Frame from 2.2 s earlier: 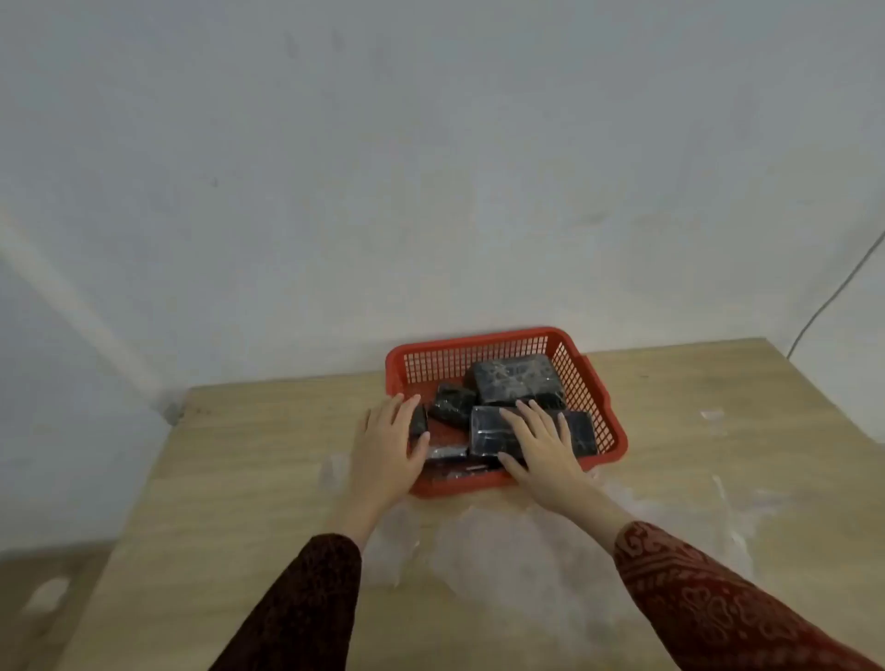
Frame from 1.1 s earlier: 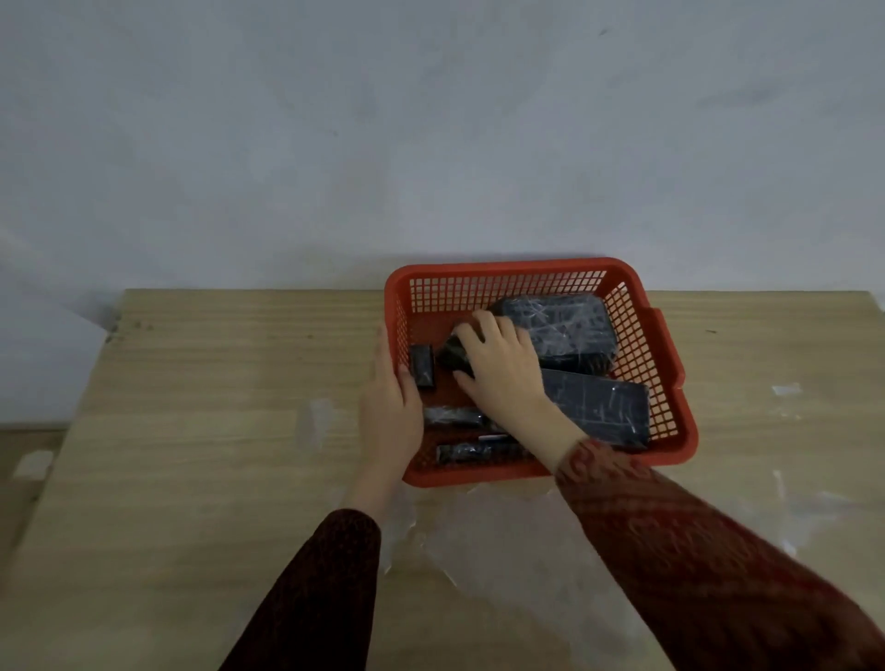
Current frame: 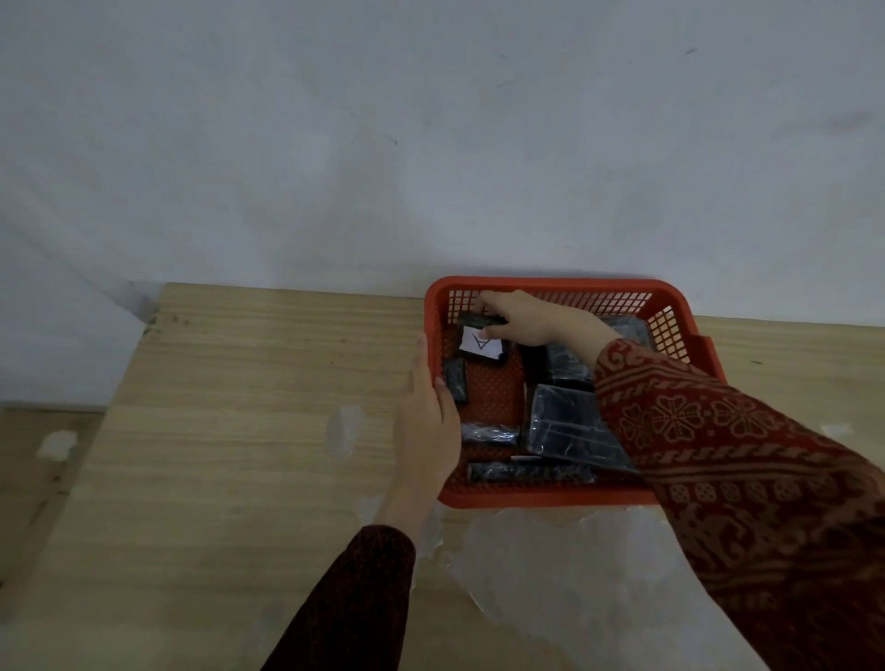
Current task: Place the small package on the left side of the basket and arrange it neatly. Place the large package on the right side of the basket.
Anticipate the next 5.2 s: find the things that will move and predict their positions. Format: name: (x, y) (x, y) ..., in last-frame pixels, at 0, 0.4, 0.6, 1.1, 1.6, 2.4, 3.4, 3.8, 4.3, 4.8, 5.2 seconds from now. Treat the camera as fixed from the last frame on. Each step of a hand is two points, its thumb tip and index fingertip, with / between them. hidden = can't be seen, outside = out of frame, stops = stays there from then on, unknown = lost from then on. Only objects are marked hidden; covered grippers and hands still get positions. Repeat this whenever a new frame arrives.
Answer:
small boxy black package: (483, 340) (497, 317) (486, 327) (480, 330) (481, 338) (480, 353) (471, 339) stops
long wide flat black package: (592, 429) (592, 429) (592, 429) (592, 429) (592, 429) (592, 429) (608, 431) (641, 440) (629, 630) (615, 629) (615, 629)
left hand: (440, 378)/(418, 334) (439, 378)/(420, 334) (438, 378)/(420, 332) (441, 380)/(422, 332) (441, 380)/(421, 331) (440, 378)/(420, 333) (447, 390)/(428, 340) (491, 500)/(492, 487) (491, 502)/(492, 483) (476, 486)/(479, 457) (451, 428)/(429, 383)
right hand: (480, 337)/(474, 313) (496, 330)/(514, 303) (483, 334)/(504, 321) (483, 334)/(510, 326) (495, 356)/(496, 324) (500, 359)/(468, 333) (606, 478)/(587, 398) (613, 480)/(611, 400) (603, 664)/(598, 580) (509, 435)/(505, 400) (449, 414)/(452, 379)

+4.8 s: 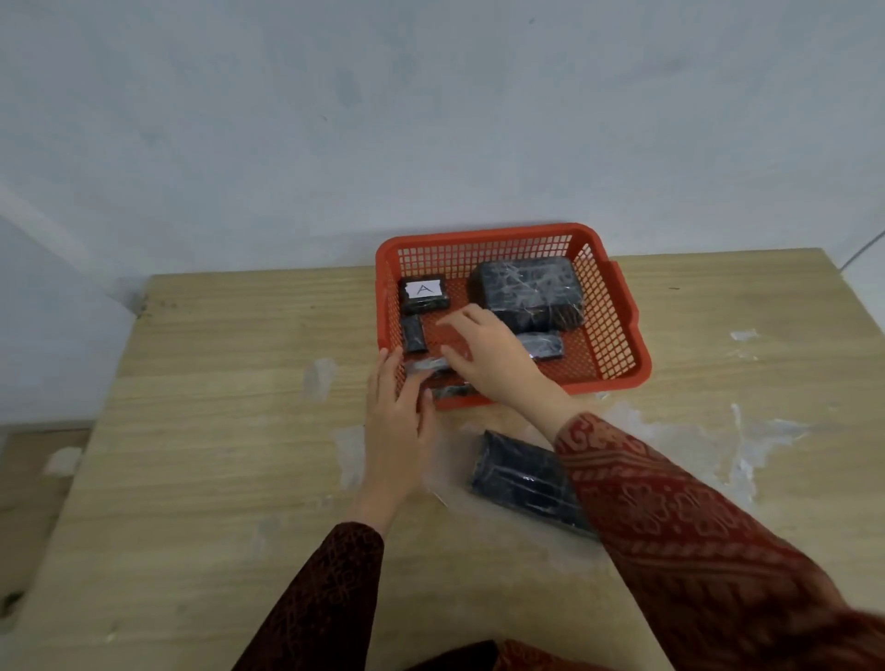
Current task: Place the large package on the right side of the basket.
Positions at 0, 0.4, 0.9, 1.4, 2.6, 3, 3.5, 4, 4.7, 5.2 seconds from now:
short slim black package: (430, 365) (430, 365) (430, 365) (430, 365) (425, 333) stops
small flat black package with wide label: (539, 346) (539, 346) (539, 346) (539, 346) (539, 346) (539, 346) (539, 346) (539, 346) (528, 342) (462, 353)
left hand: (424, 394)/(426, 373) (399, 351)/(379, 317) (391, 355)/(379, 318) stops
right hand: (447, 349)/(442, 324) (406, 353)/(408, 326) (428, 324)/(424, 314) (423, 334)/(428, 318) (443, 331)/(436, 318) (463, 346)/(441, 323) (451, 347)/(436, 324) (439, 342)/(428, 315) (545, 367)/(532, 332) (481, 351)/(469, 340)

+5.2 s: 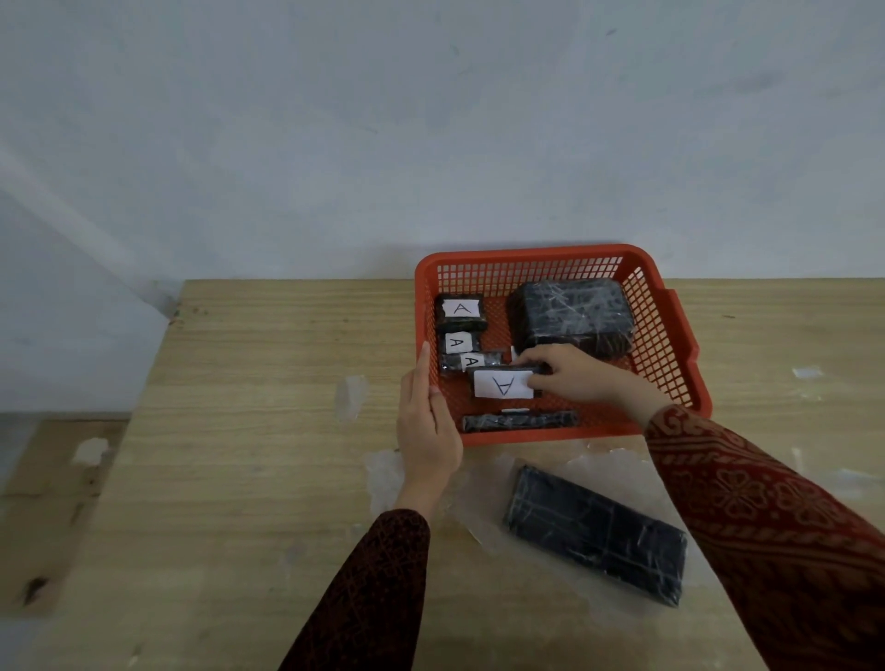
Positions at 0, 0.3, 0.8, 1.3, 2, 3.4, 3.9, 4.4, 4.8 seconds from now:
small flat black package with wide label: (505, 382) (479, 382) (480, 387) (473, 384) stops
left hand: (430, 387)/(423, 343) (430, 386)/(422, 342) (430, 387)/(423, 343) (428, 386)/(422, 343) (430, 386)/(424, 343) (442, 389)/(433, 355) (537, 368)/(516, 319) (542, 342)/(527, 329) (524, 335)/(512, 312)
right hand: (523, 380)/(509, 366) (502, 373)/(489, 360) (465, 389)/(445, 366) (480, 400)/(467, 375) (546, 398)/(536, 408) (526, 398)/(527, 397) (599, 356)/(628, 310) (622, 325)/(656, 276) (613, 312)/(644, 293)

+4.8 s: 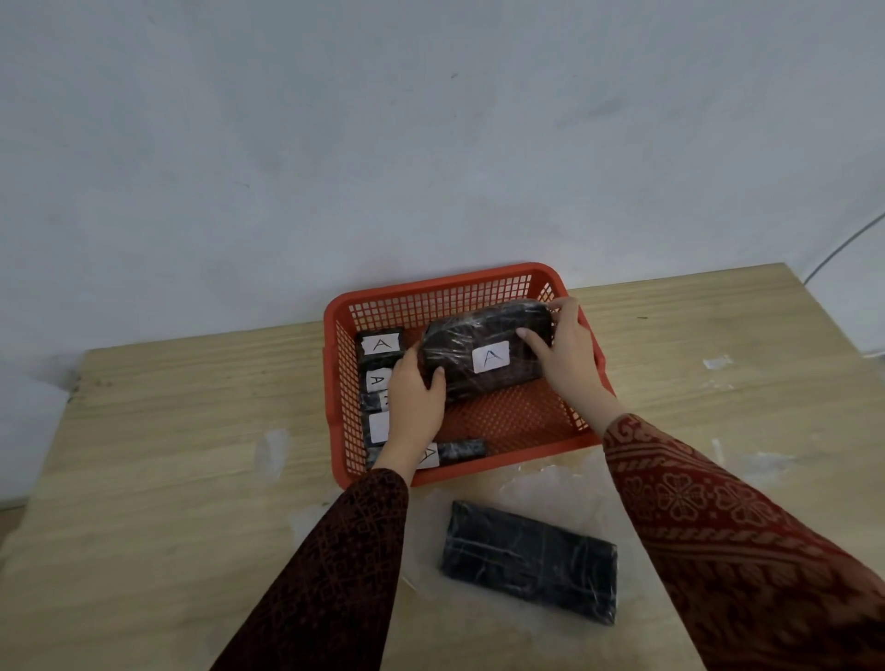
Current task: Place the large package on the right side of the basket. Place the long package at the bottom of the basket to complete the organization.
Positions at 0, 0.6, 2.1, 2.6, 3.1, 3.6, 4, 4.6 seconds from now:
long wide flat black package: (530, 560) (530, 560) (535, 557) (538, 516) (519, 373) (506, 380) (505, 391) (500, 391)
large thick black package: (487, 349) (481, 333) (489, 330) stops
left hand: (438, 366)/(426, 344) (460, 362)/(440, 328) (468, 569)/(472, 524) (462, 521)/(443, 480) (457, 399)/(439, 372) (457, 414)/(442, 380) (459, 420)/(447, 399) (465, 429)/(452, 393)
right hand: (522, 332)/(549, 310) (485, 340)/(521, 299) (591, 604)/(576, 562) (605, 521)/(613, 480) (570, 403)/(589, 358) (554, 410)/(563, 376) (553, 409)/(559, 381) (545, 406)/(553, 387)

